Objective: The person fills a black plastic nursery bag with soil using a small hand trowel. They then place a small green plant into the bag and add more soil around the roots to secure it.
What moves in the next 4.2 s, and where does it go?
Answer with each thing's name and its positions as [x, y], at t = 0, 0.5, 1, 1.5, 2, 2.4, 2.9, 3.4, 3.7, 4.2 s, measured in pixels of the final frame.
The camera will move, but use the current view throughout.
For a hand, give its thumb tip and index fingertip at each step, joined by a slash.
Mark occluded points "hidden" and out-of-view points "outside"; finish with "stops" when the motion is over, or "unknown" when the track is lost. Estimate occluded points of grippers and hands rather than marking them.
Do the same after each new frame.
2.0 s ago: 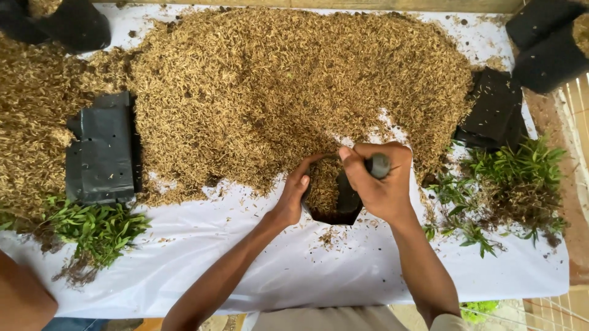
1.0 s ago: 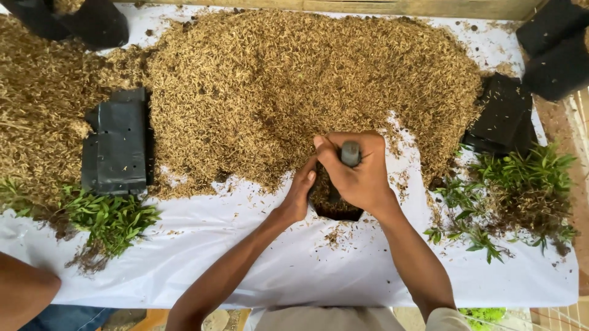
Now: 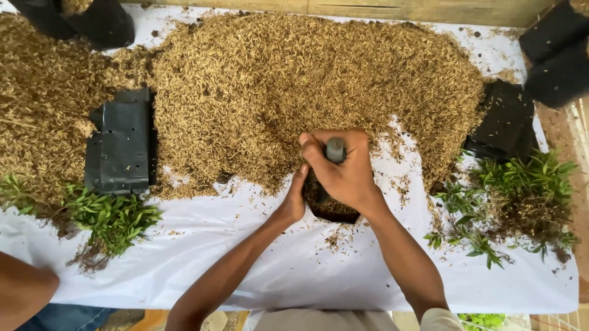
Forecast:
small black hand trowel: [334, 154] [335, 150] [351, 150] [376, 163] [375, 169] [376, 191] [369, 198] [364, 195] [358, 210] [348, 203]
left hand: [311, 159]/[329, 151] [307, 161]/[328, 148] [310, 165]/[332, 151] [323, 143]/[357, 150] [336, 147]/[342, 147] [338, 146]/[344, 147] [311, 152]/[352, 151] [313, 164]/[343, 157] [315, 168]/[342, 160] [314, 170]/[341, 158]
right hand: [304, 139]/[322, 171] [304, 132]/[321, 166] [323, 132]/[338, 163] [360, 134]/[379, 171] [370, 138]/[388, 178] [374, 164]/[390, 207] [343, 175]/[372, 215] [344, 168]/[362, 212] [329, 184]/[354, 224] [324, 177]/[345, 219]

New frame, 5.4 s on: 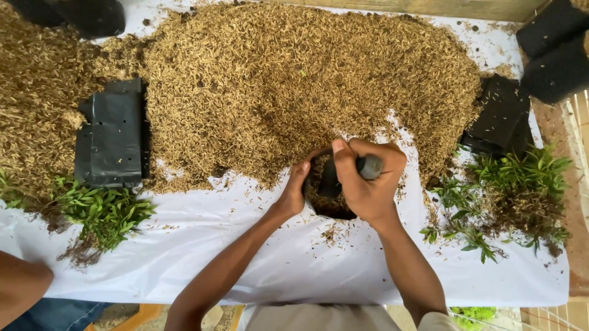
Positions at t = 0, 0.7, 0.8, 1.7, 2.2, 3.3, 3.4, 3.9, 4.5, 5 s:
small black hand trowel: [354, 172] [379, 164] [371, 159] [378, 175] [377, 190] [363, 196] [364, 196] [359, 190] [432, 188] [412, 150]
right hand: [342, 142]/[348, 186] [369, 130]/[383, 174] [353, 131]/[370, 169] [358, 156]/[379, 186] [371, 170]/[383, 196] [375, 165]/[382, 208] [380, 168]/[384, 214] [360, 158]/[363, 201] [496, 196]/[485, 204] [457, 154]/[441, 165]

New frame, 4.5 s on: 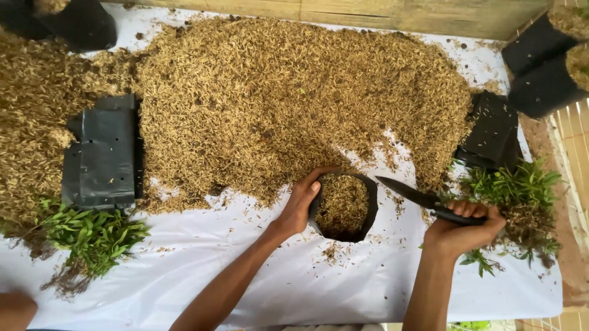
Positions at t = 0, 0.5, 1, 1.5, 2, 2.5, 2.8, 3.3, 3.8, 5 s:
small black hand trowel: [429, 203] [407, 165] [354, 137] [401, 192] [403, 212] [407, 218] [420, 228] [369, 202] [360, 181] [358, 201]
left hand: [316, 184]/[342, 170] [316, 187]/[338, 173] [310, 185]/[330, 166] [307, 190]/[331, 166] [312, 191]/[335, 169] [317, 196]/[336, 172] [311, 194]/[334, 168] [319, 186]/[344, 166] [310, 179]/[338, 160] [312, 169]/[338, 158]
right hand: [492, 211]/[482, 219] [451, 169]/[436, 179] [391, 138]/[370, 148] [454, 197]/[429, 192] [461, 214]/[434, 212] [460, 227]/[435, 219] [486, 228]/[454, 220] [375, 176]/[371, 206] [360, 153]/[362, 191] [331, 180]/[345, 220]

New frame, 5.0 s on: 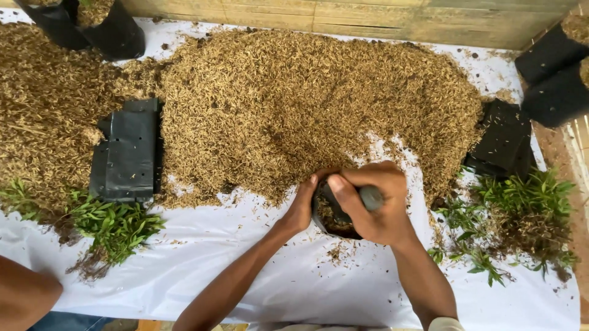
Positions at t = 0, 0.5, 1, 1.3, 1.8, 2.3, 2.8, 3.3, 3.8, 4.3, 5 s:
small black hand trowel: [361, 198] [383, 212] [395, 216] [380, 194] [371, 187] [361, 184] [361, 181] [358, 190] [362, 197] [366, 182] [367, 176]
left hand: [321, 172]/[347, 163] [322, 174]/[349, 167] [318, 179]/[348, 172] [324, 177]/[349, 169] [325, 178]/[349, 170] [320, 172]/[343, 164] [323, 172]/[345, 165] [322, 172]/[344, 166] [322, 169]/[342, 163] [307, 181]/[313, 157] [359, 205]/[300, 179]
right hand: [335, 177]/[348, 216] [386, 189]/[388, 231] [415, 209]/[419, 206] [385, 163]/[387, 205] [358, 155]/[361, 196] [359, 151]/[359, 193] [348, 147]/[347, 185] [343, 162]/[347, 199] [351, 170]/[362, 218] [351, 147]/[355, 191] [342, 155]/[352, 186]

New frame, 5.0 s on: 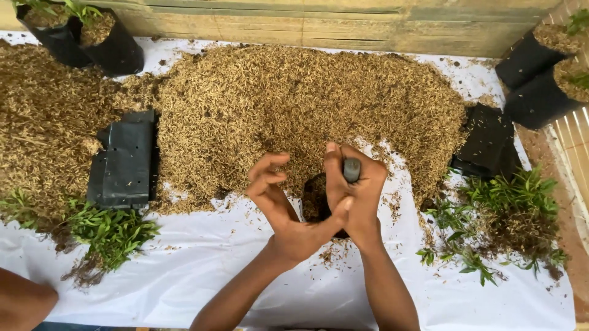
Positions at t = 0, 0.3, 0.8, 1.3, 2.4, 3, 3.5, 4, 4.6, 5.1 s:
small black hand trowel: [349, 174] [352, 158] [341, 151] [342, 153] [350, 166] [358, 180] [353, 188] [365, 187] [379, 216] [409, 220]
left hand: [341, 200]/[284, 176] [351, 213]/[309, 190] [333, 199]/[323, 191] [336, 191]/[329, 192] [334, 216]/[332, 199] [302, 187]/[290, 173] [309, 185]/[332, 171] [310, 181]/[335, 174] [304, 184]/[335, 177] [305, 186]/[334, 178]
right hand: [325, 155]/[336, 184] [333, 135]/[336, 169] [326, 130]/[327, 165] [328, 132]/[328, 165] [334, 141]/[333, 176] [353, 142]/[344, 175] [348, 159]/[344, 197] [361, 155]/[364, 195] [391, 202]/[399, 229] [465, 231]/[451, 237]

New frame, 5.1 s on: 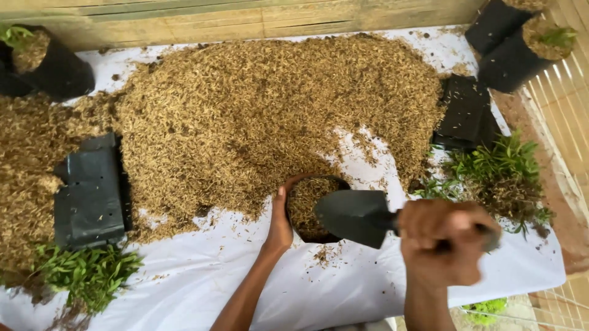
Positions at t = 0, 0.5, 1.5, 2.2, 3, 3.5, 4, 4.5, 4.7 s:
small black hand trowel: [394, 222] [471, 210] [449, 201] [412, 166] [370, 234] [368, 240] [362, 244] [369, 246] [374, 233]
small green seedling: hidden hidden hidden hidden [345, 172] [348, 172] [402, 179] [478, 192] [484, 192]
left hand: [283, 190]/[313, 175] [285, 190]/[317, 176] [292, 186]/[322, 178] [291, 191]/[317, 179] [285, 192]/[309, 176] [336, 169]/[340, 164] [383, 190]/[393, 181] [462, 194]/[475, 183] [366, 243]/[423, 214]
right hand: [452, 227]/[439, 236] [531, 227]/[522, 238] [462, 213]/[463, 207] [409, 180]/[420, 168] [382, 256]/[388, 233] [375, 260]/[388, 239] [362, 269]/[375, 247] [366, 268]/[378, 247] [362, 259]/[382, 234]

